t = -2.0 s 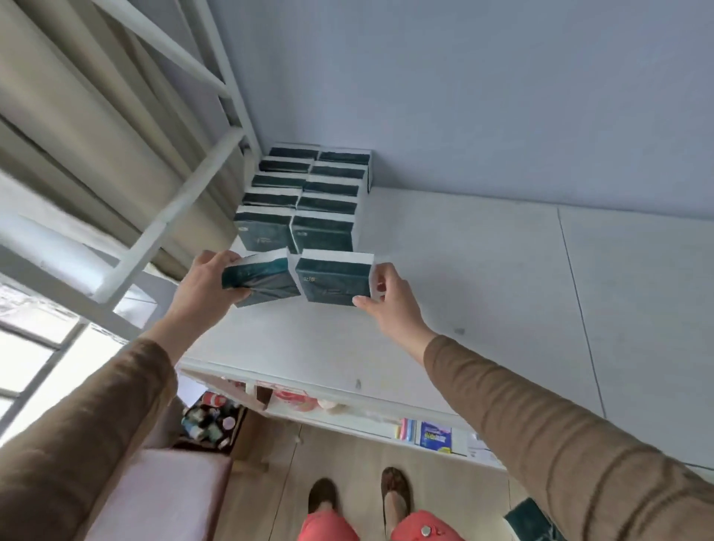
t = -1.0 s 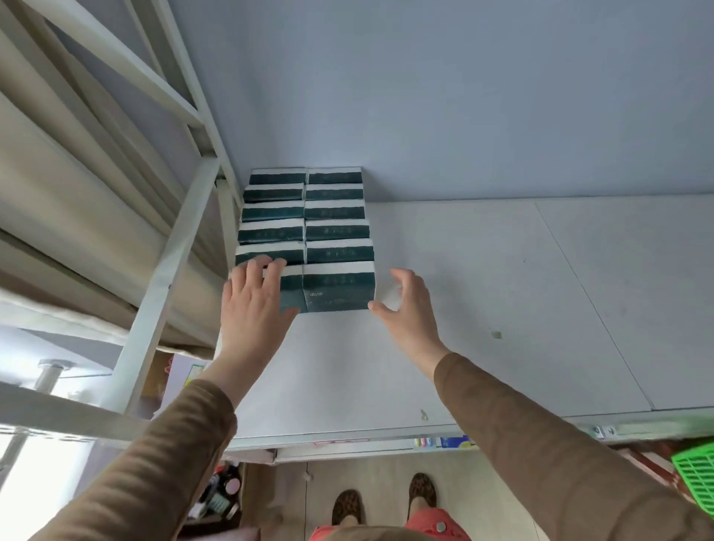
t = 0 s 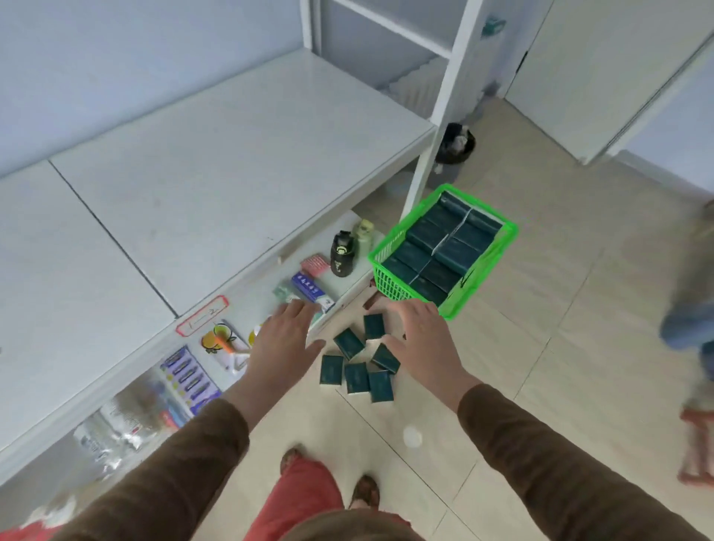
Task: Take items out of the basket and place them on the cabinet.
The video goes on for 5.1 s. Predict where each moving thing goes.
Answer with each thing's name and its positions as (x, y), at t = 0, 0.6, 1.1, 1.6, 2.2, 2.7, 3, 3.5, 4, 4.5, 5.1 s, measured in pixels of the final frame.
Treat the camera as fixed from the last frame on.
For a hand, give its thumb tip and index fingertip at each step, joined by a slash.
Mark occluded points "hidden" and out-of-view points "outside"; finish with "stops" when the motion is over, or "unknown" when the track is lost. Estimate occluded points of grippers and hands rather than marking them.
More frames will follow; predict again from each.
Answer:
dark green tissue pack: (425, 235) (425, 235) (434, 232) (426, 252) (370, 243) (103, 317) outside outside outside outside outside
dark green tissue pack: (456, 254) (456, 254) (459, 249) (451, 263) (425, 216) (202, 236) (88, 230) outside outside outside outside
left hand: (325, 340)/(319, 307) (418, 254)/(414, 235) (421, 234)/(427, 221) (419, 247)/(422, 232) (379, 249)/(358, 237) (100, 343)/(56, 335) outside outside outside outside (286, 286)/(276, 263)
right hand: (385, 333)/(387, 310) (466, 263)/(472, 250) (466, 257)/(476, 248) (466, 276)/(468, 253) (440, 224)/(445, 199) (227, 250)/(231, 219) (108, 243)/(118, 223) outside outside (13, 229)/(2, 213) (352, 273)/(352, 257)

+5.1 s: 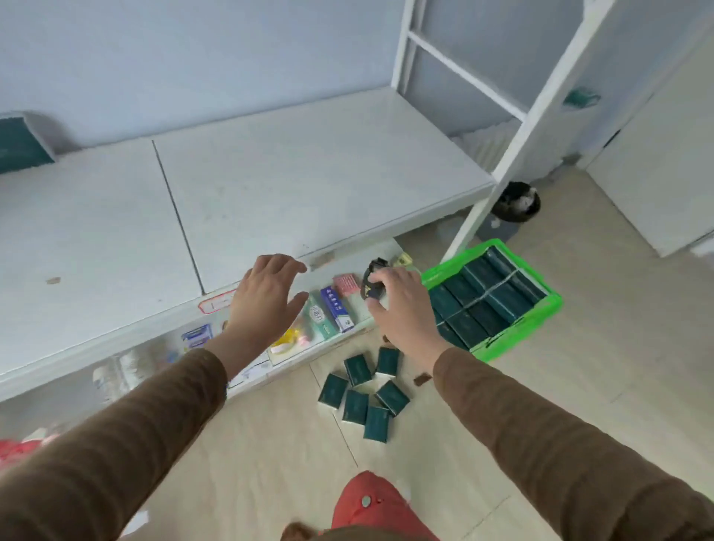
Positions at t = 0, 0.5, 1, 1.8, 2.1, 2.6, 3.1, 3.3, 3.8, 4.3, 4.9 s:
dark green tissue pack: (483, 274) (483, 274) (489, 277) (460, 272) (372, 284) (37, 297) outside outside outside outside outside
dark green tissue pack: (510, 300) (510, 300) (511, 300) (503, 281) (431, 258) (137, 256) (45, 172) (16, 160) outside stops
left hand: (305, 293)/(303, 271) (478, 295)/(476, 278) (482, 272)/(488, 260) (463, 278)/(453, 265) (378, 290)/(358, 274) (34, 328)/(0, 321) outside outside outside (42, 237)/(24, 207) (346, 301)/(346, 271)
right hand: (370, 299)/(374, 284) (519, 315)/(522, 307) (510, 306)/(512, 316) (508, 284)/(516, 293) (443, 263)/(450, 267) (152, 268)/(171, 249) (55, 183)/(79, 171) (33, 170)/(57, 162) (21, 167)/(43, 153) (131, 220)/(131, 204) (403, 305)/(402, 293)

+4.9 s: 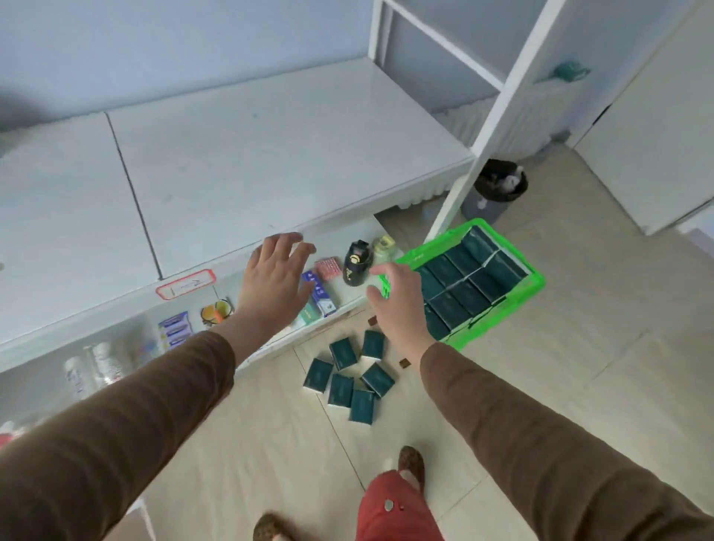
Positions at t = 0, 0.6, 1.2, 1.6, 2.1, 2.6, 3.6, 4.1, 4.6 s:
dark green tissue pack: (480, 244) (480, 244) (475, 263) (437, 240) (151, 255) outside outside outside outside
dark green tissue pack: (508, 270) (508, 270) (499, 278) (491, 245) (256, 231) (15, 176) outside stops
left hand: (312, 283)/(311, 251) (474, 259)/(478, 240) (465, 243)/(477, 236) (438, 244)/(431, 227) (128, 277)/(107, 256) outside outside (164, 236)/(163, 207) (363, 279)/(367, 259)
right hand: (372, 286)/(371, 273) (524, 275)/(531, 264) (509, 290)/(521, 274) (496, 252)/(503, 237) (271, 245)/(283, 216) (33, 183)/(44, 153) outside (217, 244)/(222, 220) (408, 299)/(411, 286)

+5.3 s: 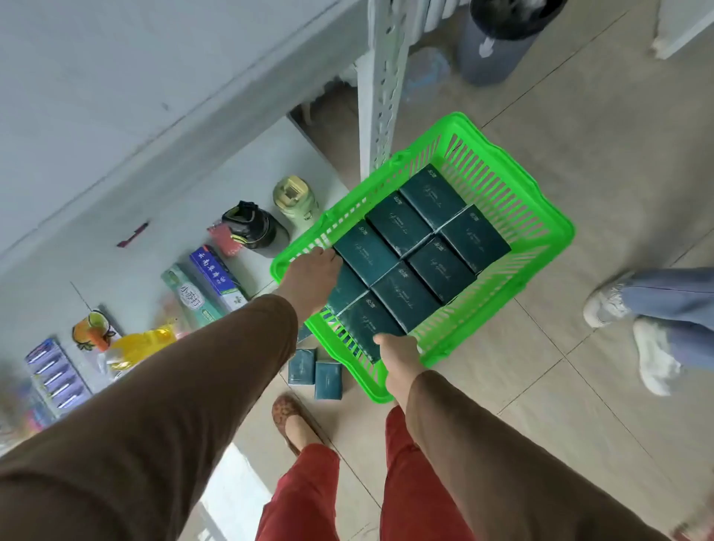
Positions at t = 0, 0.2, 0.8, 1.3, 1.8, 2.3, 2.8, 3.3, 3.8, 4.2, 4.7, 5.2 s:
dark green tissue pack: (344, 288) (346, 287) (340, 263) outside outside outside outside outside stops
dark green tissue pack: (370, 325) (369, 325) (387, 300) outside hidden outside outside outside stops
left hand: (317, 280)/(330, 268) (332, 274)/(341, 260) (318, 278)/(313, 251) outside unknown
right hand: (377, 339)/(392, 343) (374, 333)/(389, 342) (389, 305)/(405, 315) outside unknown

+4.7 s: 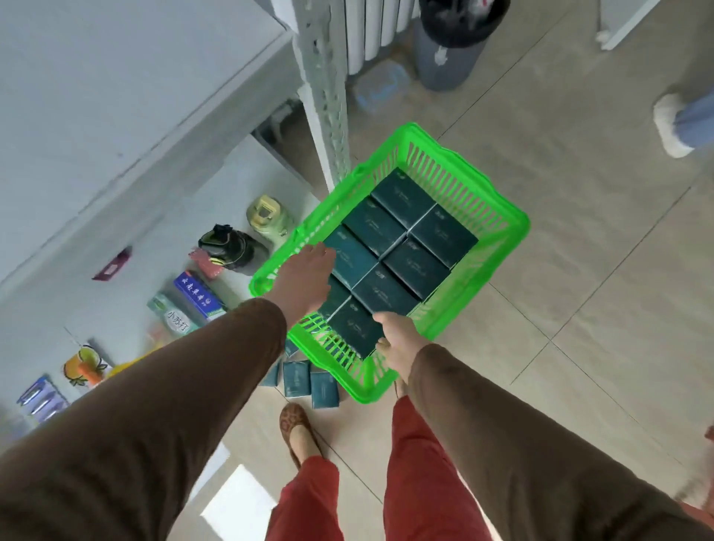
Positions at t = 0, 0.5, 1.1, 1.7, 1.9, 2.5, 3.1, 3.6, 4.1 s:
dark green tissue pack: (349, 257) (347, 273) (166, 377) outside outside outside outside stops
dark green tissue pack: (386, 293) (380, 293) (244, 339) hidden outside outside outside stops
left hand: (320, 285)/(329, 258) (328, 253)/(336, 246) (154, 406)/(117, 376) unknown
right hand: (374, 320)/(374, 322) (374, 301)/(377, 312) (239, 355)/(277, 343) unknown

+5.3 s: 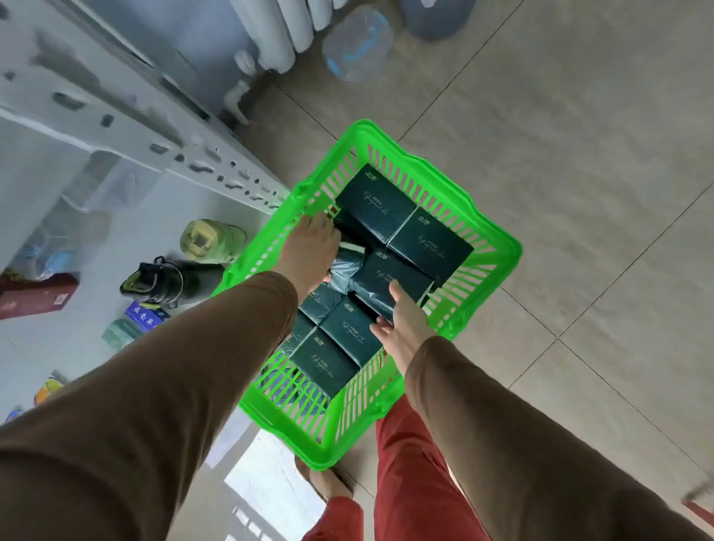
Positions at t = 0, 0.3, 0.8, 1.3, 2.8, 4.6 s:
dark green tissue pack: (345, 262) (270, 303) outside outside hidden hidden
dark green tissue pack: (392, 283) (346, 308) outside hidden hidden hidden
left hand: (326, 275)/(325, 242) (275, 318)/(239, 291) outside outside outside unknown
right hand: (390, 280)/(388, 302) (346, 308)/(367, 315) outside outside outside (421, 257)/(413, 269)

